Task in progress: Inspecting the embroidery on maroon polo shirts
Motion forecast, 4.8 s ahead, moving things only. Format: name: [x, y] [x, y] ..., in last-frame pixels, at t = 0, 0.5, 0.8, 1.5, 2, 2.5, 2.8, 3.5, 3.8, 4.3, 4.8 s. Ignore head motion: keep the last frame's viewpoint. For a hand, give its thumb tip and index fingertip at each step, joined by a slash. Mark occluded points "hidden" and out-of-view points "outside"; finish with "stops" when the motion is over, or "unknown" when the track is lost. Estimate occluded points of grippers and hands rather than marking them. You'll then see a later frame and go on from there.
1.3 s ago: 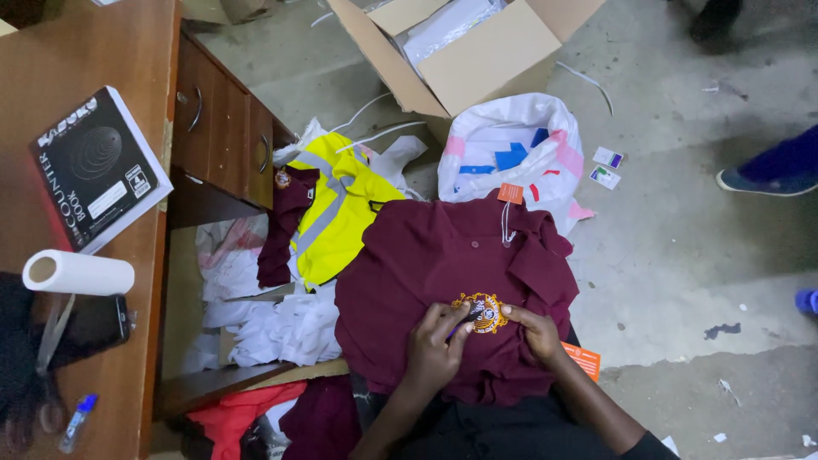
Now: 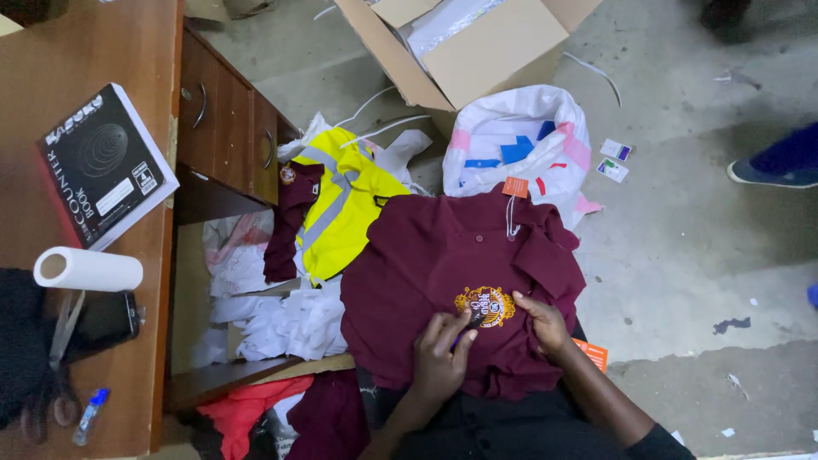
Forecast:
small purple thread snips: [470, 325] [471, 321] [467, 320] [466, 315] stops
left hand: [472, 333]/[468, 312] [474, 329]/[471, 308] [466, 330]/[473, 313] [463, 323]/[465, 305] [465, 325]/[464, 304] [465, 324]/[464, 303] [463, 322]/[462, 303] [458, 320]/[460, 298] [467, 322]/[465, 300] stops

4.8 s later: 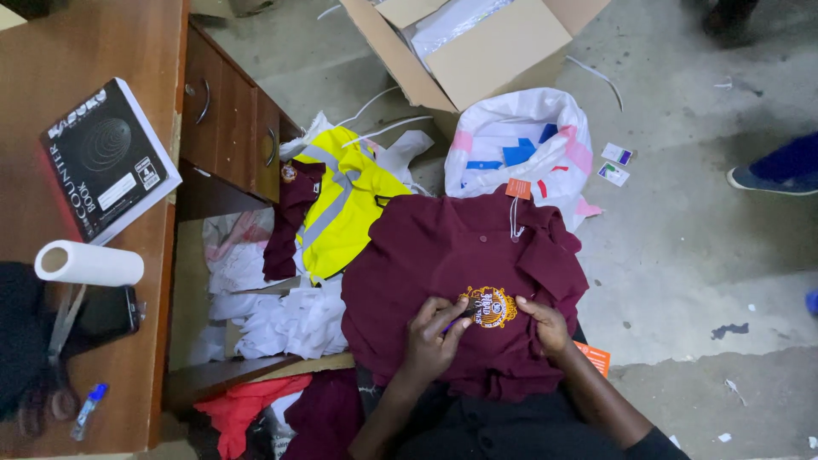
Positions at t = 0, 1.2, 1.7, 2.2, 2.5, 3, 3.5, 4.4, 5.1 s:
small purple thread snips: [463, 316] [459, 312] [490, 377] hidden hidden hidden [473, 314] [472, 310] [478, 320]
left hand: [468, 322]/[465, 301] [465, 314]/[470, 302] [506, 385]/[527, 382] [431, 287]/[445, 255] [512, 367]/[532, 343] [422, 312]/[421, 285] [483, 323]/[466, 282] [470, 316]/[477, 291] [473, 330]/[486, 306]
right hand: [525, 304]/[515, 298] [534, 302]/[520, 300] [531, 294]/[520, 286] [525, 303]/[520, 288] [532, 292]/[514, 312] [518, 305]/[506, 302] [511, 305]/[504, 298] [513, 298]/[503, 293] [508, 304]/[502, 292]

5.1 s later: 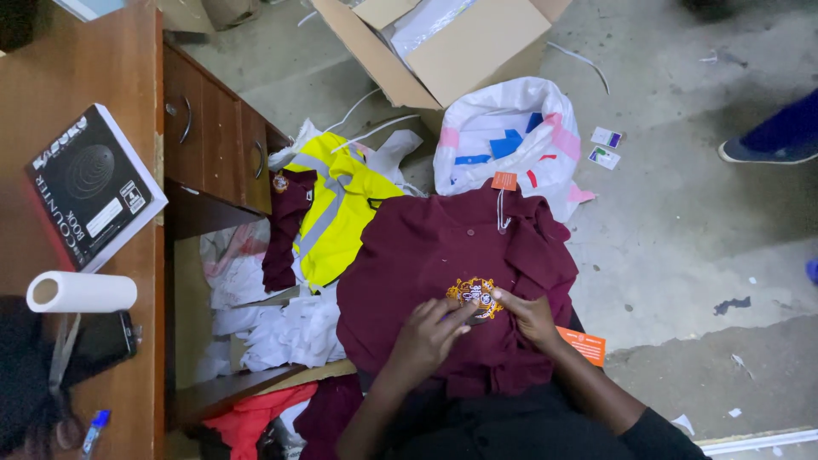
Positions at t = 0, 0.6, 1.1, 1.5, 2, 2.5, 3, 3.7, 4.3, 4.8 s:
maroon polo shirt with embroidered crest: [454, 285] [455, 285] [456, 286] [455, 286] [457, 283] [457, 283] [453, 282] [483, 294] [546, 347] [540, 333]
maroon polo shirt with embroidered crest: [285, 225] [285, 225] [285, 225] [285, 225] [285, 225] [285, 225] [285, 225] [285, 225] [285, 225] [355, 189]
small purple thread snips: [468, 318] [454, 300] [456, 301] [458, 301] [462, 298] [461, 293] [440, 286] [413, 276] hidden hidden
left hand: [464, 328]/[475, 303] [463, 315]/[482, 302] [467, 314]/[482, 304] [470, 311]/[480, 305] [472, 307]/[485, 303] [462, 310]/[459, 286] [397, 271]/[391, 235] [424, 279]/[442, 270] [374, 218]/[373, 216] [361, 198]/[365, 193]
right hand: [500, 298]/[495, 286] [500, 302]/[510, 277] [499, 304]/[510, 277] [499, 305]/[508, 279] [499, 302]/[509, 276] [513, 290]/[513, 272] [540, 282]/[526, 280] [612, 282]/[622, 269] [531, 386]/[509, 382] unknown

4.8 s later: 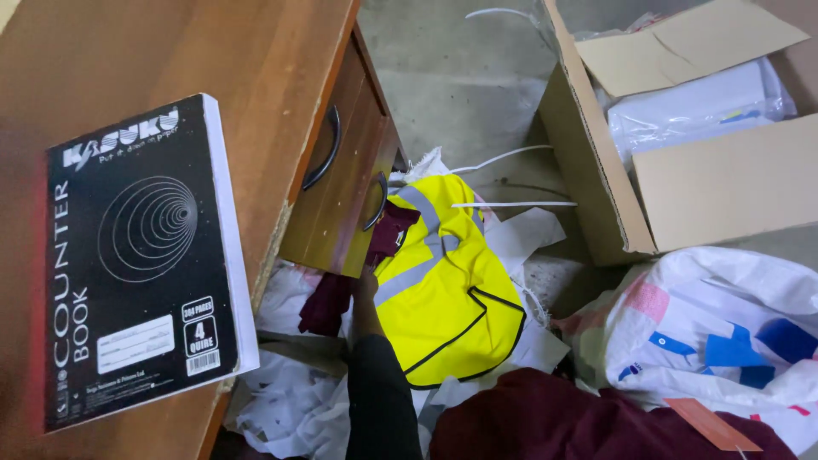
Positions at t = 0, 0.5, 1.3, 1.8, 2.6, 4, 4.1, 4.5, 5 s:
maroon polo shirt with embroidered crest: [377, 249] [350, 275] [500, 419] outside outside outside outside outside outside
small purple thread snips: hidden hidden outside [434, 369] outside outside outside [510, 446] [512, 453]
left hand: [375, 246]/[379, 240] [376, 284]/[380, 285] outside [438, 376]/[442, 343] outside outside/[488, 424] outside/[499, 412] [509, 459]/[508, 426] outside/[512, 432]

